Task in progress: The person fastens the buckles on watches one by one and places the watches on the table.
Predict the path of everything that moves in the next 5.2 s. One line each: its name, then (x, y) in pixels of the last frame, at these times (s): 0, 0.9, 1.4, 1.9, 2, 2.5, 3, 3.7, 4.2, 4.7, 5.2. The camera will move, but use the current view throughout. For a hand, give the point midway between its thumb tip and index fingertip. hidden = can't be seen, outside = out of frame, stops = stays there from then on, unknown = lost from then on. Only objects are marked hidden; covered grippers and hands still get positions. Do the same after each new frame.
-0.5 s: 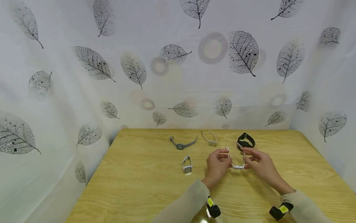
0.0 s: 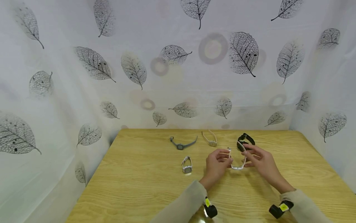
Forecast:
white square-faced watch: (237, 167) (236, 171) (235, 172) (235, 173) (234, 173) (232, 173) (231, 173) (231, 172) (233, 172) (231, 171) (230, 171)
right hand: (244, 149) (240, 154) (238, 155) (239, 156) (239, 156) (237, 159) (233, 160) (234, 159) (234, 160) stops

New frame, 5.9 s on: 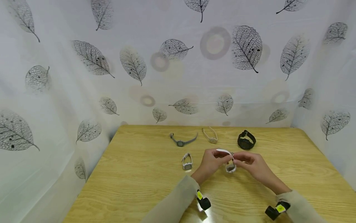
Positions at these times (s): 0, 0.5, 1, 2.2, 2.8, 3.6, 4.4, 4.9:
white square-faced watch: (230, 168) (227, 153) (226, 154) (227, 156) (228, 156) (226, 157) (227, 153) (227, 153)
right hand: (233, 159) (234, 148) (227, 150) (233, 148) (234, 148) (233, 149) (233, 149) (230, 155)

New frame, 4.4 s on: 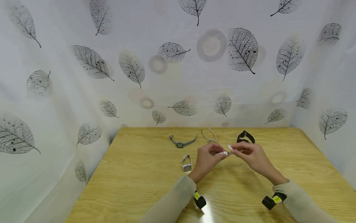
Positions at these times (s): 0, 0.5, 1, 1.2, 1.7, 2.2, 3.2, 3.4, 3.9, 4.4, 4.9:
white square-faced watch: (226, 153) (226, 154) (225, 154) (223, 158) (223, 161) (222, 162) (223, 164) (224, 164) stops
right hand: (232, 150) (229, 156) (228, 156) (229, 152) (230, 154) (230, 155) (228, 156) (228, 156) (229, 152) stops

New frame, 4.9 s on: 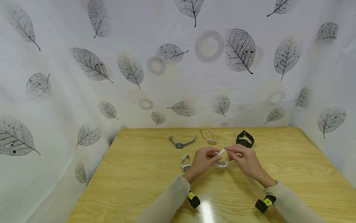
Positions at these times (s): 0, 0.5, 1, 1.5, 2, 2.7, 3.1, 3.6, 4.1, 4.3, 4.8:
white square-faced watch: (223, 162) (223, 161) (224, 160) (227, 162) (231, 164) (231, 166) stops
left hand: (222, 154) (220, 158) (221, 156) (225, 158) (229, 161) (228, 163) (228, 163) (228, 165) (229, 165) (229, 165) (230, 154)
right hand: (227, 151) (225, 150) (228, 151) (232, 158) (235, 160) (234, 162) (234, 162) (233, 164) (233, 164) (234, 163) (245, 156)

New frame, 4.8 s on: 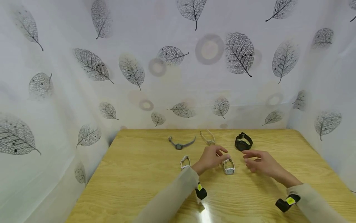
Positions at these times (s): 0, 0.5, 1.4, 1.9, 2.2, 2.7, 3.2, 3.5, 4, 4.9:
black round-faced watch: (243, 143) (243, 143) (243, 143) (244, 144) (244, 143) (244, 144) (243, 143) (244, 142) (242, 144) (239, 152)
left hand: (229, 155) (235, 145) (239, 135) (240, 136) (240, 139) (240, 140) (240, 138) (239, 137) (236, 137) (232, 143)
right hand: (244, 156) (251, 147) (252, 138) (251, 139) (250, 140) (250, 140) (250, 139) (251, 136) (248, 138) (246, 141)

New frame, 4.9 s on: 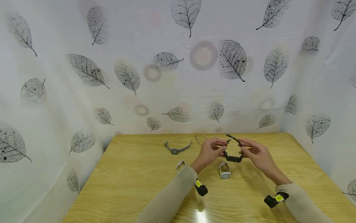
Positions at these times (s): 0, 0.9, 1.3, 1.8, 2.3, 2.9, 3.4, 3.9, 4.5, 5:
black round-faced watch: (234, 155) (231, 162) (230, 165) (230, 164) (229, 162) (228, 160) (228, 160) (226, 159) (224, 161) (222, 160)
left hand: (227, 146) (224, 150) (225, 152) (223, 152) (224, 149) stops
right hand: (241, 144) (236, 149) (236, 152) (237, 155) (236, 152) (235, 150) (233, 150) (232, 150) (230, 152) (229, 152)

